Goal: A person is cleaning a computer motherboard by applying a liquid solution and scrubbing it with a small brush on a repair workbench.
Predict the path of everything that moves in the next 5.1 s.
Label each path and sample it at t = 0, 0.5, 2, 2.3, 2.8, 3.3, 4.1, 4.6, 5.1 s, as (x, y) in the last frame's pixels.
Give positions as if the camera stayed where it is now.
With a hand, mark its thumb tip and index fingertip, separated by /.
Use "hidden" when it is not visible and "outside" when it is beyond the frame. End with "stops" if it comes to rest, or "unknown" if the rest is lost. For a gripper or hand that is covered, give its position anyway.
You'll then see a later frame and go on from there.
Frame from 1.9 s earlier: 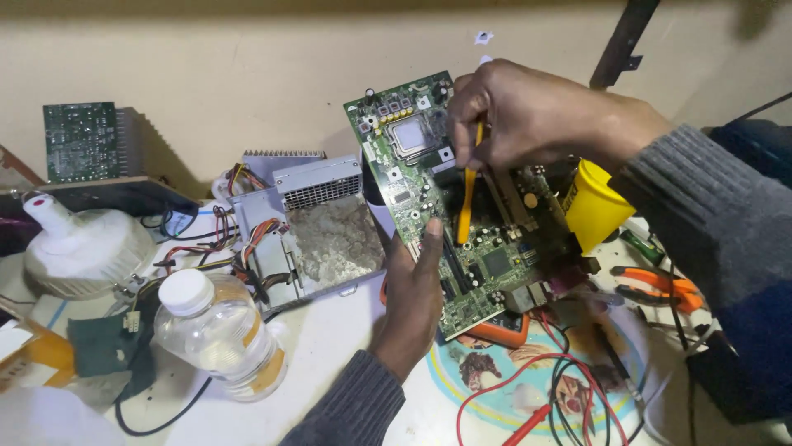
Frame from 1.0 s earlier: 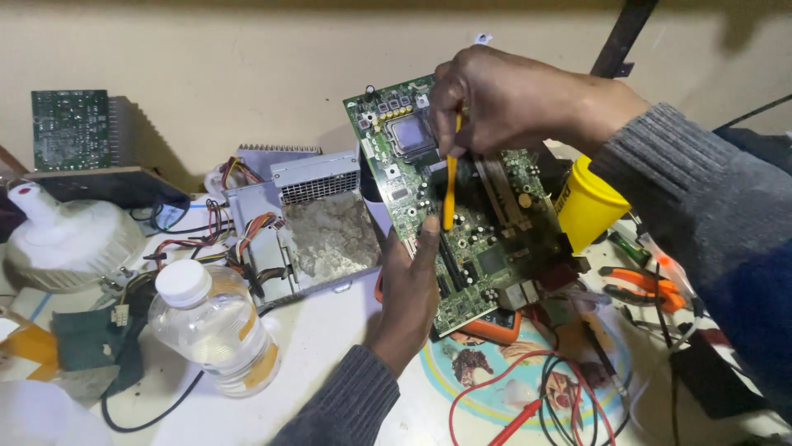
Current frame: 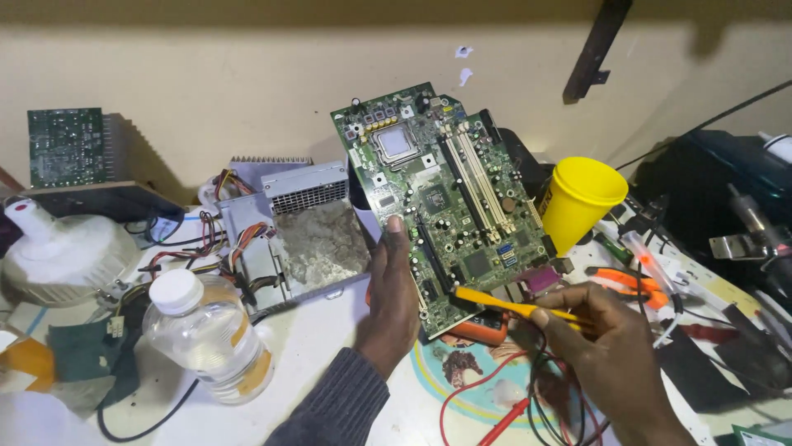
green computer motherboard: (445, 208) (448, 205) (440, 209) (440, 208) (440, 210) (431, 200) (424, 182) (426, 193) (424, 201)
small yellow brush: (520, 308) (486, 346) (499, 337) (493, 331) (470, 359) (576, 278) (517, 273) stops
left hand: (393, 222)/(389, 224) (398, 225)/(383, 225) (399, 226)/(378, 228) (397, 227)/(376, 230) (392, 220)/(379, 221) (381, 199)/(355, 202) (370, 191)/(356, 195) (379, 201)/(343, 195) (401, 299)/(357, 282)
right hand: (535, 320)/(536, 310) (506, 349)/(516, 367) (514, 342)/(523, 348) (514, 336)/(526, 345) (492, 355)/(499, 364) (549, 310)/(555, 286) (498, 299)/(505, 284) (509, 302)/(509, 274) (507, 300)/(518, 258)

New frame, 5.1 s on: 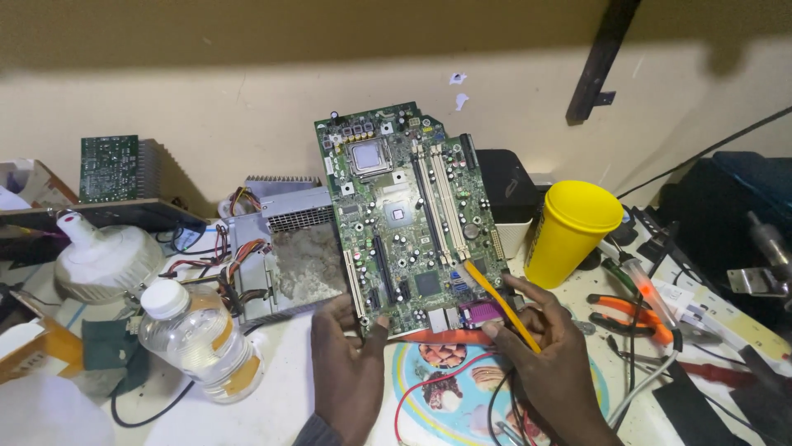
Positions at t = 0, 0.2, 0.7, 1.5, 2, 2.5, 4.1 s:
small yellow brush: (500, 301) (502, 295) (496, 294) (524, 303) (522, 306) (517, 310) (464, 420)
orange and black multimeter: (445, 336) (445, 336) (426, 335) (428, 351) (437, 353) (434, 352) (431, 367)
left hand: (384, 315)/(347, 295) (373, 304)/(354, 301) (364, 294)/(346, 288) (362, 294)/(345, 285) (364, 302)/(342, 289) stops
right hand: (488, 321)/(505, 280) (486, 316)/(516, 290) (473, 334)/(512, 292) (485, 386)/(505, 312) (490, 382)/(498, 313) (482, 374)/(494, 317) (491, 415)/(482, 403)

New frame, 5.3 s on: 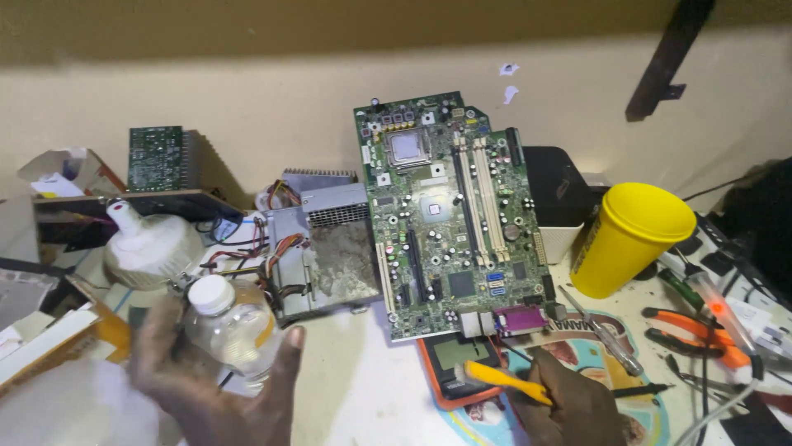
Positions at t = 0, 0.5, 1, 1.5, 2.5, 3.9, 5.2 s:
small yellow brush: (505, 380) (501, 384) (501, 385) (503, 383) (492, 353) (402, 174) (397, 194)
clear plastic bottle with white cap: (235, 334) (262, 247) (246, 210) (237, 214) (268, 338) stops
left hand: (290, 329)/(148, 312) (294, 276)/(251, 195) (264, 223)/(302, 160) (254, 238)/(288, 166) (292, 328)/(212, 243) (389, 227)/(368, 208) (395, 231)/(373, 210)
right hand: (518, 388)/(541, 401) (498, 391)/(529, 397) (525, 393)/(530, 392) (512, 388)/(533, 393) (517, 363)/(519, 371) (413, 163)/(418, 159) (407, 170)/(414, 160)

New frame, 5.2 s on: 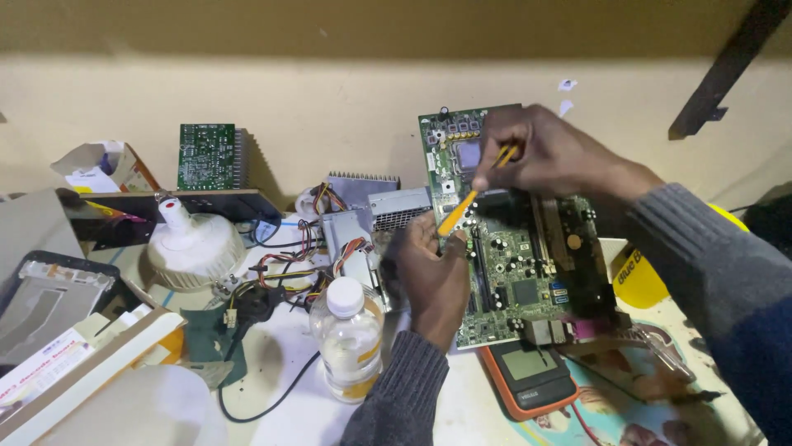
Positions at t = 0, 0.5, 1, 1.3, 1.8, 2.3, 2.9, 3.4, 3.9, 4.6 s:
small yellow brush: (471, 196) (468, 190) (497, 161) (485, 185) (501, 161) (490, 197) (627, 301) (618, 313) (609, 322) (604, 321)
clear plastic bottle with white cap: (349, 339) (349, 339) (349, 339) (349, 339) (349, 339) (349, 339) (349, 339) (349, 339) (389, 380) (433, 411)
left hand: (463, 232)/(435, 211) (458, 231)/(431, 211) (458, 232)/(429, 212) (460, 232)/(427, 212) (452, 228)/(428, 207) (418, 204)/(430, 207) (470, 228)/(438, 204) (421, 345)/(293, 270) (432, 373)/(379, 306) (468, 399)/(455, 385)
right hand: (483, 172)/(491, 163) (483, 176)/(490, 165) (495, 161)/(506, 160) (491, 177)/(500, 173) (503, 159)/(516, 154) (501, 200)/(511, 194) (643, 303)/(645, 304) (636, 316)/(631, 310) (624, 321)/(621, 317) (619, 320)/(616, 318)

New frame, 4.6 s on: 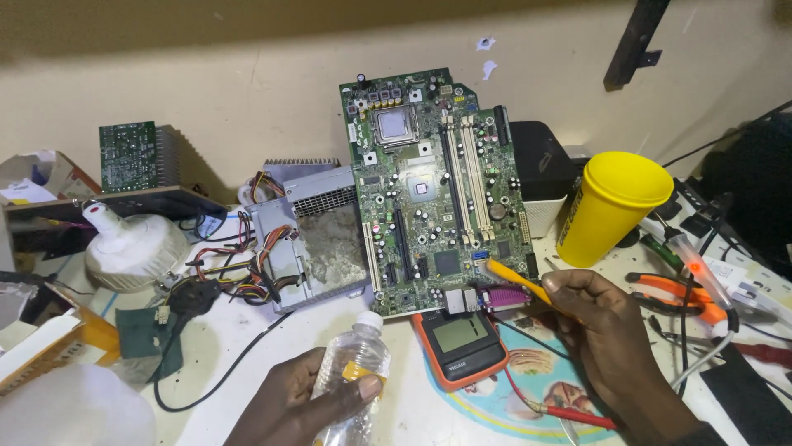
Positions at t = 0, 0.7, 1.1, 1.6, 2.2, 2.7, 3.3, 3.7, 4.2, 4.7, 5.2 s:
clear plastic bottle with white cap: (349, 390) (349, 382) (354, 380) (370, 388) (374, 378) (376, 374) (404, 384) stops
left hand: (375, 376)/(378, 362) (368, 362)/(376, 350) (372, 358)/(380, 347) (381, 358)/(390, 361) (385, 346)/(398, 345) (399, 352)/(414, 346) (417, 355)/(432, 352) (423, 356)/(437, 345) (427, 358)/(442, 350) (427, 364)/(443, 366) (425, 361)/(437, 362)

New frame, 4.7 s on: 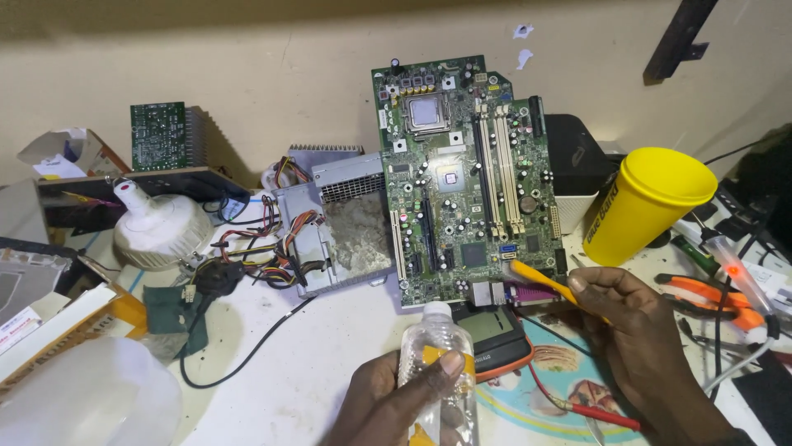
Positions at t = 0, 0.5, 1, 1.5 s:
clear plastic bottle with white cap: (437, 380) (435, 375) (446, 383) (417, 368)
left hand: (456, 355)/(470, 358) (456, 352)/(465, 354) (469, 360)/(474, 368) (440, 356)/(428, 311)

